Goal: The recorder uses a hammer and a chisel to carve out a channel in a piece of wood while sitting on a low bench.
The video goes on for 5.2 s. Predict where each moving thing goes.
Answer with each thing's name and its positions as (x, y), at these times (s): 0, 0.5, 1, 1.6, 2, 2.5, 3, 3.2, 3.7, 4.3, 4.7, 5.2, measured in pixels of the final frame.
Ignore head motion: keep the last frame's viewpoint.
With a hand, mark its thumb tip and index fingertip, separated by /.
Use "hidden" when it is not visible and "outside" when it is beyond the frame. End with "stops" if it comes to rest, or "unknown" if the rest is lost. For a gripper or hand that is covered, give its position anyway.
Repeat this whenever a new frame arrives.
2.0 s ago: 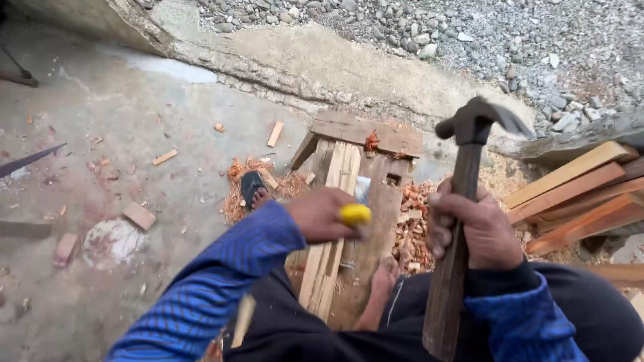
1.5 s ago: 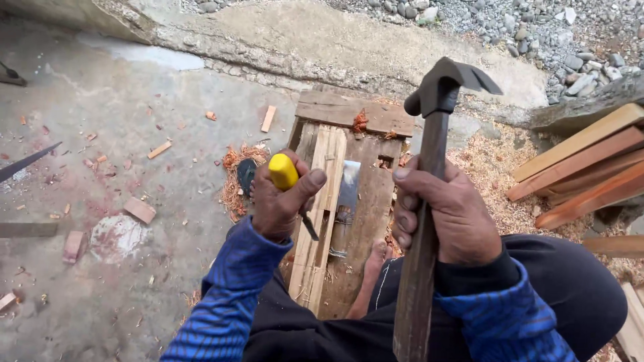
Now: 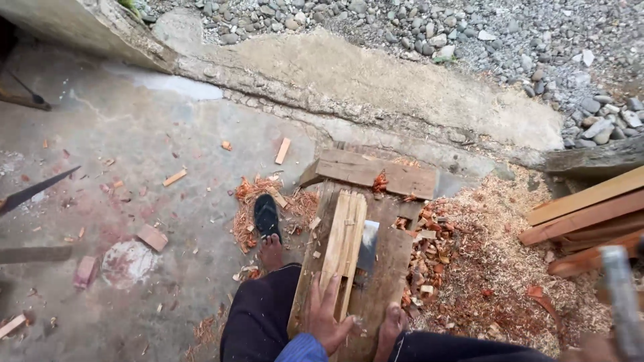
claw hammer: hidden (476, 320) (396, 335) outside outside outside outside outside outside outside outside outside
yellow-handled chisel: hidden outside outside outside outside outside (329, 356) outside (329, 361) (329, 352) (350, 322) (324, 299)
left hand: (354, 322)/(332, 273) outside/(375, 339) outside outside outside outside outside outside outside outside (379, 346)/(361, 330) (356, 309)/(340, 307)

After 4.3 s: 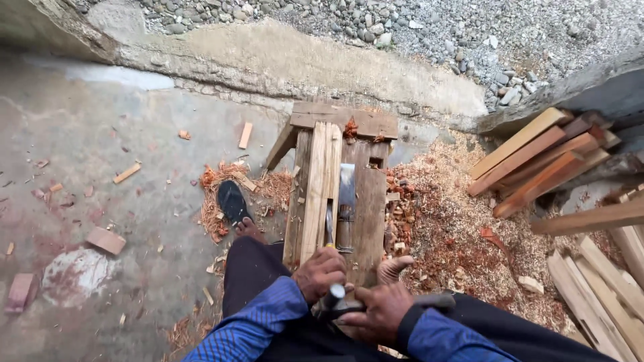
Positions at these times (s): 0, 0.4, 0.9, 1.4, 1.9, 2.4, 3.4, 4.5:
claw hammer: (352, 307) (364, 267) (425, 267) (390, 262) (368, 232) (372, 224) (575, 156) (573, 176)
yellow-handled chisel: (329, 248) (347, 206) (325, 180) (338, 223) (341, 215) (343, 209) (388, 181) (341, 258)
wide chisel with wooden handle: (345, 209) (345, 209) (345, 209) (345, 209) (345, 209) (345, 209) (345, 209) (332, 205)
left hand: (349, 283)/(339, 277) (374, 217)/(357, 211) (355, 177)/(338, 188) (362, 212)/(345, 217) (369, 220)/(357, 219) (364, 216)/(351, 205) (392, 214)/(394, 206) (349, 239)/(345, 236)
right hand: (346, 319)/(359, 297) (367, 296)/(363, 296) (435, 274)/(404, 283) (393, 275)/(384, 278) (369, 241)/(366, 248) (379, 236)/(380, 243) (630, 119)/(564, 157) (635, 143)/(557, 166)

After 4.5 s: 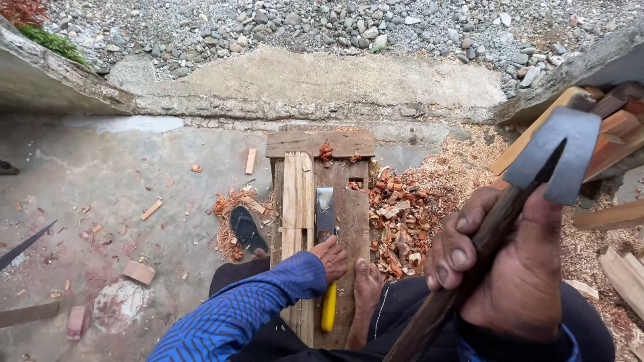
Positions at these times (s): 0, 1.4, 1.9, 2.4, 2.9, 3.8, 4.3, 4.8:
claw hammer: (493, 236) (409, 314) (355, 288) (348, 252) (336, 256) (337, 266) (330, 278) (358, 313)
wide chisel with wooden handle: (325, 233) (316, 225) (320, 229) (307, 230) hidden hidden (298, 262) (307, 257)
left hand: (335, 272)/(333, 269) (338, 247)/(327, 233) (335, 246)/(327, 232) (320, 252)/(320, 233) (322, 266)/(321, 250) (328, 268)/(328, 255) (315, 280)/(318, 263) (320, 272)/(315, 259)
right hand: (562, 195)/(475, 224) (401, 338)/(402, 328) (363, 317)/(350, 295) (346, 292)/(353, 289) (338, 291)/(344, 292) (345, 292)/(356, 294) (333, 297)/(352, 299) (336, 316)/(340, 300)

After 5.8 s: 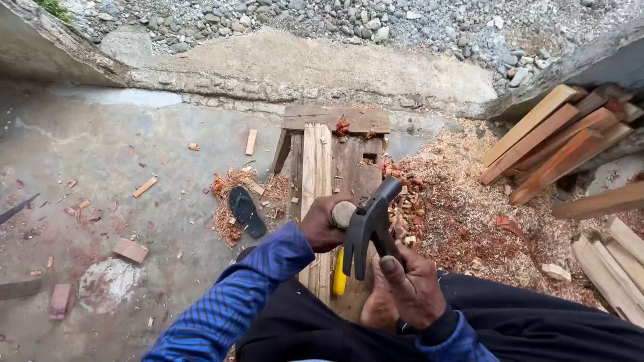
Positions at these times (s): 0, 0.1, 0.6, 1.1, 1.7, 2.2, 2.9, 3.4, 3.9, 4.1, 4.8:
claw hammer: (379, 233) (386, 238) (364, 244) (361, 249) (371, 241) (413, 243) (361, 247) (397, 230) (395, 226) (406, 222) (364, 216)
wide chisel with wooden handle: (340, 216) (342, 216) (338, 223) (334, 226) (341, 233) (347, 239) (331, 233) (338, 189) (350, 193) (355, 200) (336, 199)
left hand: (362, 230)/(355, 216) (361, 229)/(354, 218) (357, 249)/(358, 233) (350, 254)/(351, 239) (353, 265)/(349, 258) (358, 251)/(358, 236) (352, 252)/(353, 238) (364, 206)/(349, 195) (367, 210)/(358, 195) (368, 214)/(364, 199) (353, 215)/(358, 198)
right hand: (386, 260)/(378, 253) (390, 264)/(382, 260) (380, 267)/(384, 270) (371, 270)/(384, 273) (378, 269)/(378, 263) (409, 267)/(393, 256) (374, 274)/(383, 267) (404, 254)/(391, 254) (400, 252)/(392, 254) (408, 248)/(396, 249) (375, 239)/(390, 244)

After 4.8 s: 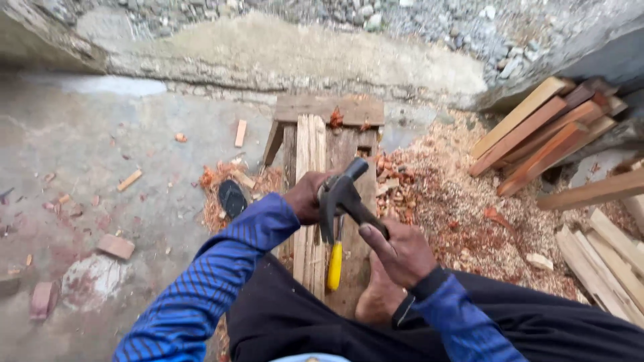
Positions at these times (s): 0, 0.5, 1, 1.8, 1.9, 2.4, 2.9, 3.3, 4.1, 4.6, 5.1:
claw hammer: (354, 207) (362, 227) (395, 208) (418, 214) (425, 210) (388, 213) (371, 208) (355, 186) (333, 186) (348, 184) (351, 203)
wide chisel with wooden handle: (326, 191) (327, 193) (328, 195) (350, 241) (333, 202) (296, 177) (297, 179) (304, 174) (303, 163) (307, 168) (311, 173)
left hand: (343, 207)/(347, 189) (345, 244)/(343, 239) (346, 210)/(337, 198) (362, 253)/(354, 225) (350, 221)/(334, 188) (328, 177)/(314, 173) (327, 176)/(315, 174) (331, 173)/(322, 169) (332, 185)/(329, 172) (342, 184)/(332, 162) (324, 178)/(329, 178)
right hand: (365, 230)/(380, 234) (369, 245)/(376, 250) (403, 233)/(391, 243) (420, 224)/(407, 237) (430, 223)/(413, 233) (399, 230)/(383, 241) (380, 231)/(369, 241) (366, 217)/(364, 225) (343, 206)/(367, 212) (353, 213)/(372, 216) (360, 227)/(372, 234)

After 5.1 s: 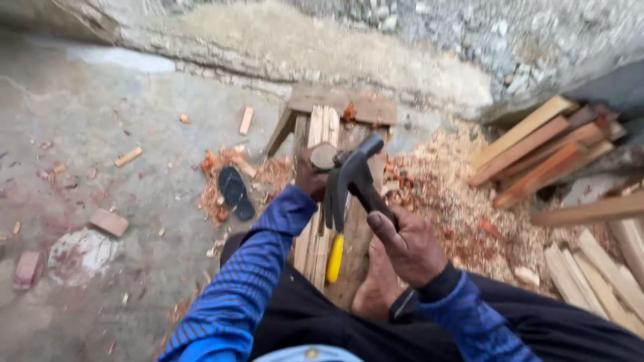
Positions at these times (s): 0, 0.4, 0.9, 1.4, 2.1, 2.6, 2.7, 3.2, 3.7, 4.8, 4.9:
claw hammer: (364, 191) (359, 194) (341, 190) (353, 192) (382, 215) (388, 221) (384, 222) (351, 207) (351, 217) (384, 220) (390, 224)
wide chisel with wooden handle: (323, 159) (318, 179) (314, 163) (322, 170) (335, 180) (323, 148) (324, 162) (320, 190) (327, 198) (330, 165) (334, 174)
left hand: (336, 165)/(339, 166) (346, 183)/(336, 180) (341, 184)/(337, 170) (349, 197)/(345, 188) (360, 196)/(354, 183) (349, 150)/(341, 154) (351, 165)/(341, 167) (350, 204)/(343, 191) (352, 220)/(348, 205) (355, 166)/(350, 168) (357, 173)/(350, 175)
right hand: (373, 215)/(380, 224) (369, 221)/(377, 235) (354, 218)/(375, 227) (372, 219)/(381, 221) (371, 240)/(367, 232) (400, 243)/(381, 238) (395, 244)/(379, 247) (367, 226)/(379, 230) (365, 241)/(387, 250) (392, 248)/(381, 249) (397, 250)/(387, 252)

